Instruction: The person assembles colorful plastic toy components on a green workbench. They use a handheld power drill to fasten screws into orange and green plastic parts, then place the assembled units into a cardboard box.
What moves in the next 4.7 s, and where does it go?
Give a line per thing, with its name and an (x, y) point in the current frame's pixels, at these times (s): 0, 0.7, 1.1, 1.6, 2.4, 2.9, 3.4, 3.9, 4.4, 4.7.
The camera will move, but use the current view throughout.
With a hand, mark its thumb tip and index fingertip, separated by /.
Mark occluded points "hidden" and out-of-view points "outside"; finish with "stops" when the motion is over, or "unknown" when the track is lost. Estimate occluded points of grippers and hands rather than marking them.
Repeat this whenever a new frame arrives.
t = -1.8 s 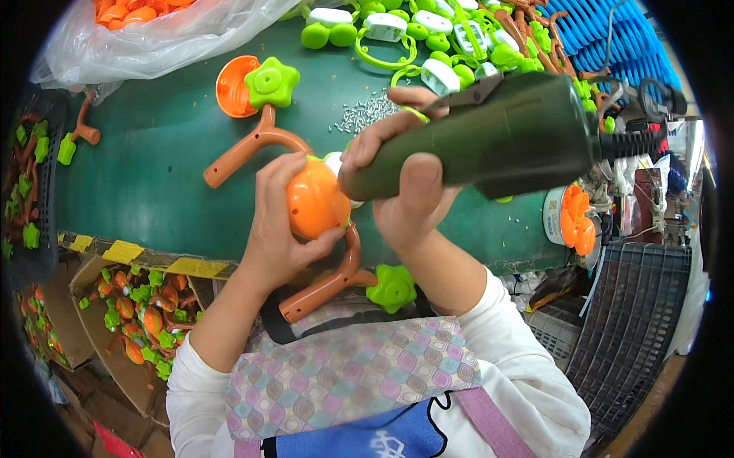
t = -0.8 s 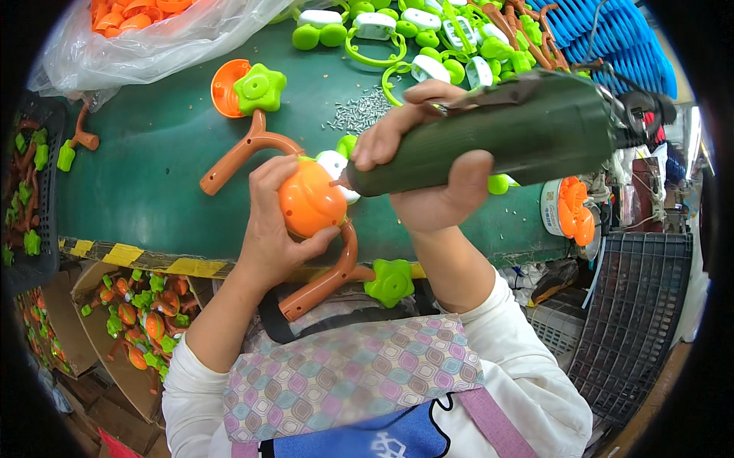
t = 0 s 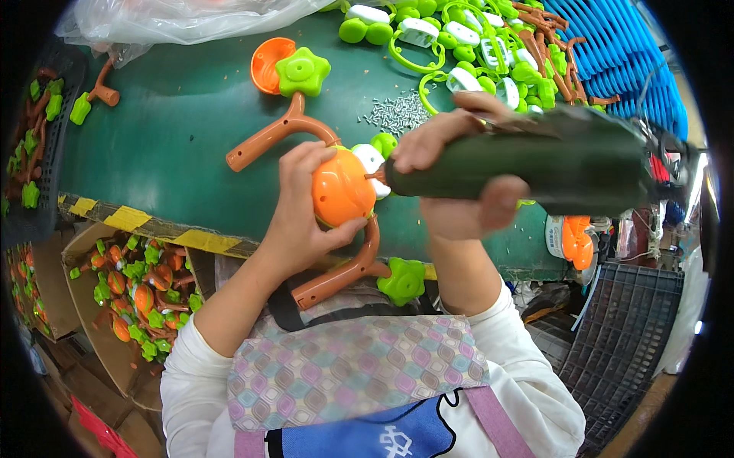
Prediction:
dark green electric screwdriver: (522, 166) (528, 231) (533, 196) (535, 211) (458, 136) (516, 135) (546, 159) (562, 174) stops
left hand: (358, 219)/(333, 149) (342, 219)/(353, 186) (343, 212)/(350, 201) (357, 216)/(339, 153) (364, 220)/(311, 144) (367, 232)/(322, 147) (359, 221)/(298, 138) (358, 221)/(288, 153) (283, 206)/(311, 139) (286, 196)/(308, 142)
right hand: (533, 197)/(454, 80) (560, 283)/(486, 152) (585, 257)/(515, 107) (571, 282)/(496, 107) (410, 189)/(354, 103) (573, 150)/(482, 74) (564, 148)/(523, 130) (454, 190)/(508, 145) (325, 250)/(331, 173) (326, 245)/(347, 168)

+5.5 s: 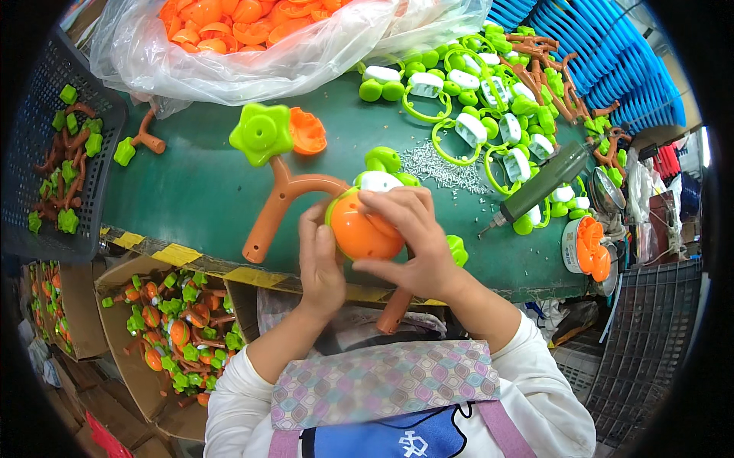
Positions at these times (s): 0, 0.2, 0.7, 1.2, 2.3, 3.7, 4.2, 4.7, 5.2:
orange monkey-face toy with brown branch handles: (364, 223) (351, 224) (339, 222) (343, 208) (344, 211) (352, 235) (362, 229) stops
dark green electric screwdriver: (545, 183) (545, 183) (545, 183) (545, 183) (545, 183) (545, 183) (551, 174) (510, 162) (496, 158)
left hand: (318, 228)/(331, 198) (305, 229)/(315, 197) (290, 237)/(297, 203) (306, 211)/(310, 203) (299, 213)/(306, 199) (344, 228)/(333, 202) (355, 224)/(361, 215) (364, 243)/(365, 216) (366, 236)/(360, 224)
right hand: (358, 269)/(361, 197) (361, 260)/(360, 187) (341, 263)/(358, 196) (345, 225)/(351, 175) (348, 228)/(355, 181) (605, 205)/(606, 195) (596, 171)/(527, 138) (600, 188)/(494, 101) (600, 206)/(488, 106)

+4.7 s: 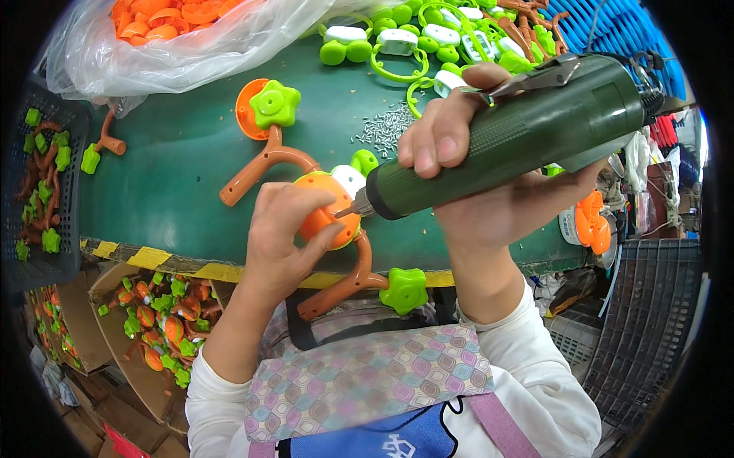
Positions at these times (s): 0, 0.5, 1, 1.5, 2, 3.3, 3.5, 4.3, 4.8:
dark green electric screwdriver: (505, 137) (473, 131) (493, 142) (504, 142) (521, 169) (317, 72) (423, 163) (465, 162) (464, 107)
left hand: (333, 226)/(329, 197) (334, 218)/(325, 207) (337, 223)/(322, 202) (340, 235)/(308, 186) (333, 249)/(293, 199) (354, 235)/(304, 179) (354, 234)/(304, 179) (347, 235)/(301, 180) (348, 230)/(304, 179)
right hand: (615, 165)/(474, 45) (617, 190)/(466, 51) (616, 198)/(465, 67) (625, 220)/(476, 84) (607, 208)/(492, 110) (547, 155)/(368, 60) (525, 186)/(375, 127) (481, 149)/(396, 163) (578, 173)/(406, 114)

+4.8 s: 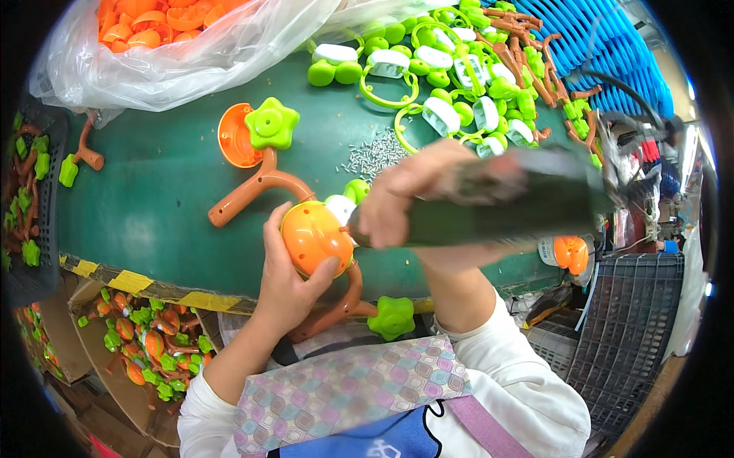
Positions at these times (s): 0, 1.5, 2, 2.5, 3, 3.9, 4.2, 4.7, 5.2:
orange monkey-face toy with brown branch handles: (318, 237) (304, 231) (302, 227) (291, 247) (269, 242) (292, 266) (298, 266) (217, 247) (219, 240)
dark green electric screwdriver: (482, 204) (455, 250) (416, 205) (550, 208) (534, 202) (537, 204) (544, 215) (530, 208) (532, 204)
left hand: (333, 261)/(287, 206) (346, 269)/(278, 195) (347, 256)/(293, 191) (317, 278)/(246, 214) (278, 274)/(222, 206) (333, 306)/(231, 242) (336, 302)/(236, 238) (154, 272)/(208, 203) (218, 267)/(187, 202)
right hand: (567, 233)/(406, 167) (543, 286)/(327, 221) (494, 224)/(319, 203) (624, 235)/(569, 164) (580, 192)/(520, 176) (581, 201)/(523, 183) (589, 210)/(525, 183) (572, 201)/(512, 185) (574, 198)/(522, 181)

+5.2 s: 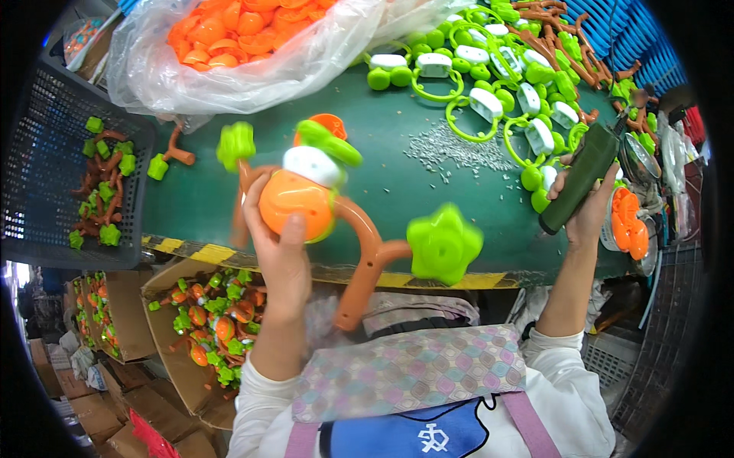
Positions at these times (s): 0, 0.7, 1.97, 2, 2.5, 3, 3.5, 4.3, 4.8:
orange monkey-face toy with brown branch handles: (298, 203) (358, 226) (358, 227) (357, 227) (357, 222) (360, 227) (350, 226) (352, 221) (357, 225)
dark green electric screwdriver: (580, 177) (504, 206) (468, 205) (468, 214) (457, 200) (460, 216) (425, 191) (508, 224) (497, 250)
left hand: (295, 217)/(273, 177) (368, 254)/(338, 193) (374, 256)/(346, 198) (373, 256)/(346, 199) (369, 254)/(341, 192) (370, 254)/(349, 199) (371, 251)/(342, 195) (364, 249)/(337, 191) (366, 252)/(342, 195)
right hand: (618, 165)/(567, 156) (585, 236)/(435, 162) (435, 221)/(381, 229) (425, 225)/(383, 233) (534, 208)/(397, 164) (435, 241)/(380, 212) (451, 216)/(368, 177) (569, 267)/(420, 192) (558, 295)/(418, 215)

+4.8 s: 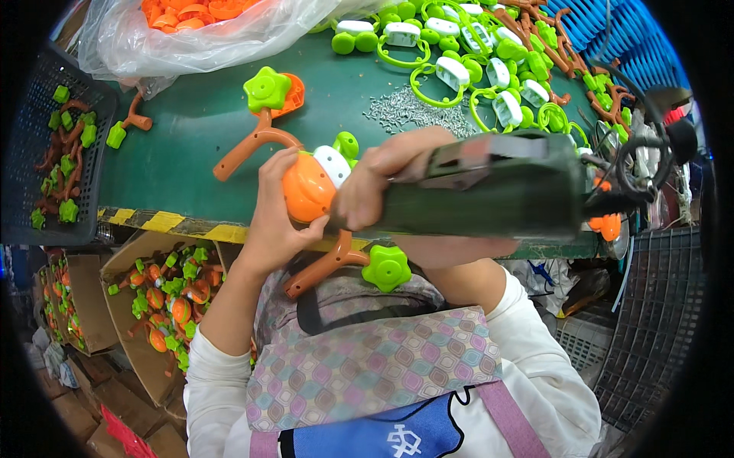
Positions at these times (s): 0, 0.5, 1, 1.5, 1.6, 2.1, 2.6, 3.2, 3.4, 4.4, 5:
orange monkey-face toy with brown branch handles: (310, 187) (311, 186) (312, 185) (273, 183) (227, 175) (246, 157) (322, 69) (643, 186) (638, 190) hidden hidden
dark green electric screwdriver: (464, 189) (426, 192) (446, 160) (532, 139) (535, 143) stops
green ring with white eye piece: hidden hidden hidden hidden hidden hidden hidden hidden hidden (587, 201) (263, 162)
left hand: (320, 218)/(295, 153) (327, 218)/(300, 153) (325, 213)/(298, 151) (284, 207)/(245, 156) (189, 178)/(209, 140) (219, 167)/(260, 158) (292, 184)/(279, 143) (279, 127)/(275, 99) (284, 123)/(285, 94) (388, 159)/(393, 126) (258, 155)/(256, 133)
right hand: (542, 235)/(372, 148) (354, 206)/(332, 195) (495, 171)/(355, 132) (597, 144)/(504, 100) (589, 134)/(520, 114) (524, 156)/(551, 133) (364, 175)/(374, 142) (655, 218)/(648, 211) (648, 218)/(638, 216) (563, 208)/(587, 196) (323, 216)/(295, 202)

